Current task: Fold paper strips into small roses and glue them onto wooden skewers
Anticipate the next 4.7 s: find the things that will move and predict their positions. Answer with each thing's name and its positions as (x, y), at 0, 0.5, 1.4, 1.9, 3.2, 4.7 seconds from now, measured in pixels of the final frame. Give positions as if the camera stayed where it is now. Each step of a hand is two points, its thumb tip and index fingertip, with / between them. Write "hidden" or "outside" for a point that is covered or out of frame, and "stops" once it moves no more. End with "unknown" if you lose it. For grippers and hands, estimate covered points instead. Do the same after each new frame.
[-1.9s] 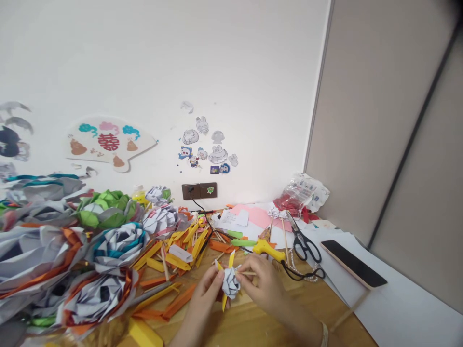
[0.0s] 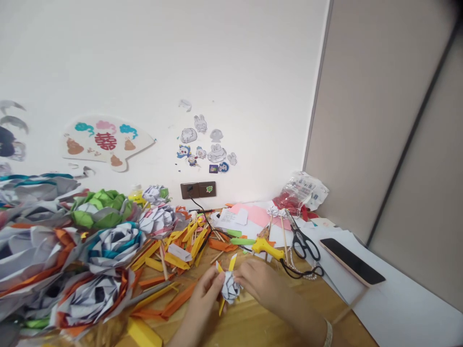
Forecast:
small white paper rose with yellow strips: (230, 286) (231, 287) (232, 289) (229, 285) (223, 269) (225, 284)
short thin wooden stick: hidden hidden hidden (244, 272) (241, 274) (241, 281)
left hand: (228, 273)/(229, 283) (230, 274)/(229, 284) (230, 276)/(229, 285) (227, 272)/(227, 283) (215, 265)/(217, 259) (225, 272)/(232, 277)
right hand: (235, 279)/(238, 283) (236, 272)/(240, 278) (236, 274)/(238, 280) (237, 271)/(237, 272) (237, 275)/(231, 273) (235, 284)/(229, 288)

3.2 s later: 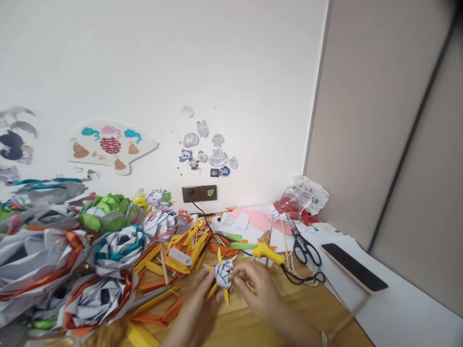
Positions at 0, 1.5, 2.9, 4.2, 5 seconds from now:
small white paper rose with yellow strips: (224, 274) (226, 289) (223, 287) stops
short thin wooden stick: (242, 279) (242, 286) hidden (235, 287) (236, 287)
left hand: (216, 269)/(218, 263) (226, 276)/(233, 282) unknown
right hand: (238, 280)/(232, 278) (236, 289)/(230, 292) (231, 296)/(229, 301) (233, 288)/(227, 288) (227, 298)/(227, 294)

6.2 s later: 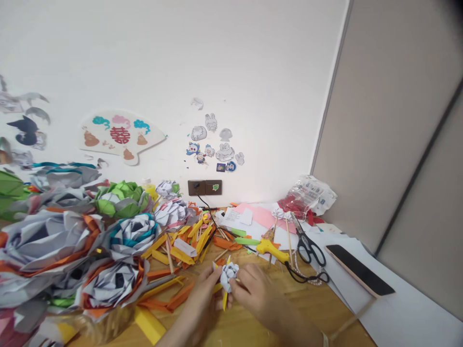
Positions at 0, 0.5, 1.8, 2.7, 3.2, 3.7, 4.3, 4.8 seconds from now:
small white paper rose with yellow strips: (229, 277) (228, 272) (231, 268) (236, 274) (234, 294) (235, 288) (236, 279) (240, 299)
short thin wooden stick: (243, 278) (244, 275) hidden (255, 257) (248, 270) (251, 265) (241, 274) (246, 276)
left hand: (230, 267)/(227, 274) (226, 261)/(223, 268) (226, 261)/(226, 261) (222, 269)/(221, 258) (242, 279)/(239, 278) (235, 277)/(234, 275) (230, 281)/(237, 277) (241, 280)/(229, 282)
right hand: (233, 287)/(232, 291) (242, 276)/(233, 275) (247, 280)/(234, 267) (244, 257)/(246, 259) (237, 274)/(238, 274) (245, 263)/(242, 270) (244, 275)/(237, 273) (239, 277)/(236, 276)

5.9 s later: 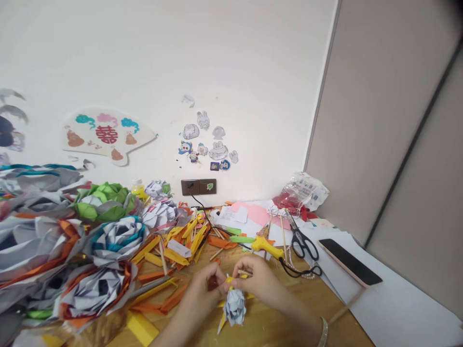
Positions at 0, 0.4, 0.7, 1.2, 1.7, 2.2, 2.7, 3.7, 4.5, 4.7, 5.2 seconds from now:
small white paper rose with yellow strips: (234, 305) (235, 307) (234, 315) (233, 319) (233, 312) (230, 307) (230, 308) (232, 309) (231, 312) (230, 312) (232, 296)
short thin wooden stick: (240, 277) (241, 279) (242, 280) (242, 283) (243, 285) (240, 286) (239, 286) (240, 289) (240, 290) (240, 290) (252, 245)
left hand: (236, 283)/(222, 290) (239, 290)/(227, 290) (236, 293)/(228, 300) (236, 286)/(231, 289) (235, 281)/(224, 287) (232, 276)/(222, 285) (230, 277)/(222, 284) (230, 276)/(222, 285) (232, 278)/(224, 286) (231, 277)/(223, 285) (225, 270)/(218, 276)
right hand: (231, 285)/(232, 280) (233, 286)/(235, 284) (235, 296)/(237, 290) (233, 298)/(234, 293) (234, 293)/(232, 294) (229, 299)/(226, 294) (229, 296)/(224, 295) (229, 293)/(229, 302) (229, 296)/(227, 305) (230, 295)/(224, 301) (249, 250)/(245, 247)

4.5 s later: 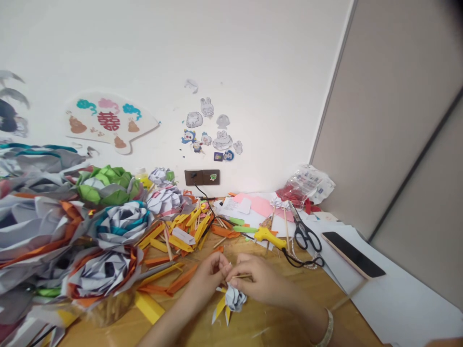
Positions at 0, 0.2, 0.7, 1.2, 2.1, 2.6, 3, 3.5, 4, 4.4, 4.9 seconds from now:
small white paper rose with yellow strips: (234, 297) (233, 296) (235, 282) (234, 278) (236, 285) (238, 296) (237, 291) (240, 290) (241, 294) (242, 297) (239, 293)
short thin wooden stick: (242, 277) (243, 277) (256, 235) (250, 252) (246, 263) (245, 266) (243, 265) (243, 264) (244, 266) (242, 271) (244, 265)
left hand: (235, 265)/(227, 272) (234, 264)/(226, 271) (228, 257)/(222, 263) (231, 260)/(225, 261) (234, 267)/(228, 271) (236, 273)/(227, 275) (233, 268)/(224, 272) (235, 270)/(228, 274) (234, 275)/(231, 282) (237, 279)/(229, 279) (233, 270)/(232, 276)
right hand: (232, 282)/(230, 290) (233, 281)/(227, 286) (252, 240)/(248, 236) (237, 262)/(237, 254) (234, 269)/(236, 268) (232, 277)/(236, 272) (235, 270)/(238, 270) (234, 268)/(233, 267) (237, 274)/(234, 272) (236, 276)/(231, 276) (233, 274)/(227, 268)

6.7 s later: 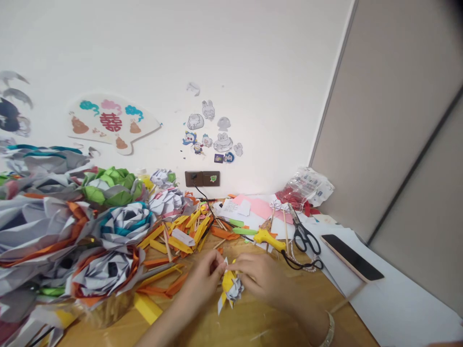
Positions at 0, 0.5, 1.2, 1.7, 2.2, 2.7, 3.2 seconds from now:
small white paper rose with yellow strips: (232, 285) (235, 269) (236, 283) (235, 273) (235, 274) (236, 272) (236, 280)
short thin wooden stick: (245, 254) (249, 243) (247, 257) (243, 267) (242, 268) (244, 271) (245, 264)
left hand: (231, 262)/(223, 272) (225, 253)/(220, 262) (240, 268)/(238, 260) (231, 267)/(234, 265) (232, 268)/(233, 270) (230, 269)/(233, 276) (234, 269)/(233, 281)
right hand: (242, 276)/(225, 277) (251, 248)/(241, 248) (237, 262)/(235, 259) (236, 265)/(235, 267) (236, 266)/(236, 268) (238, 267)/(237, 268) (232, 270)/(235, 266)

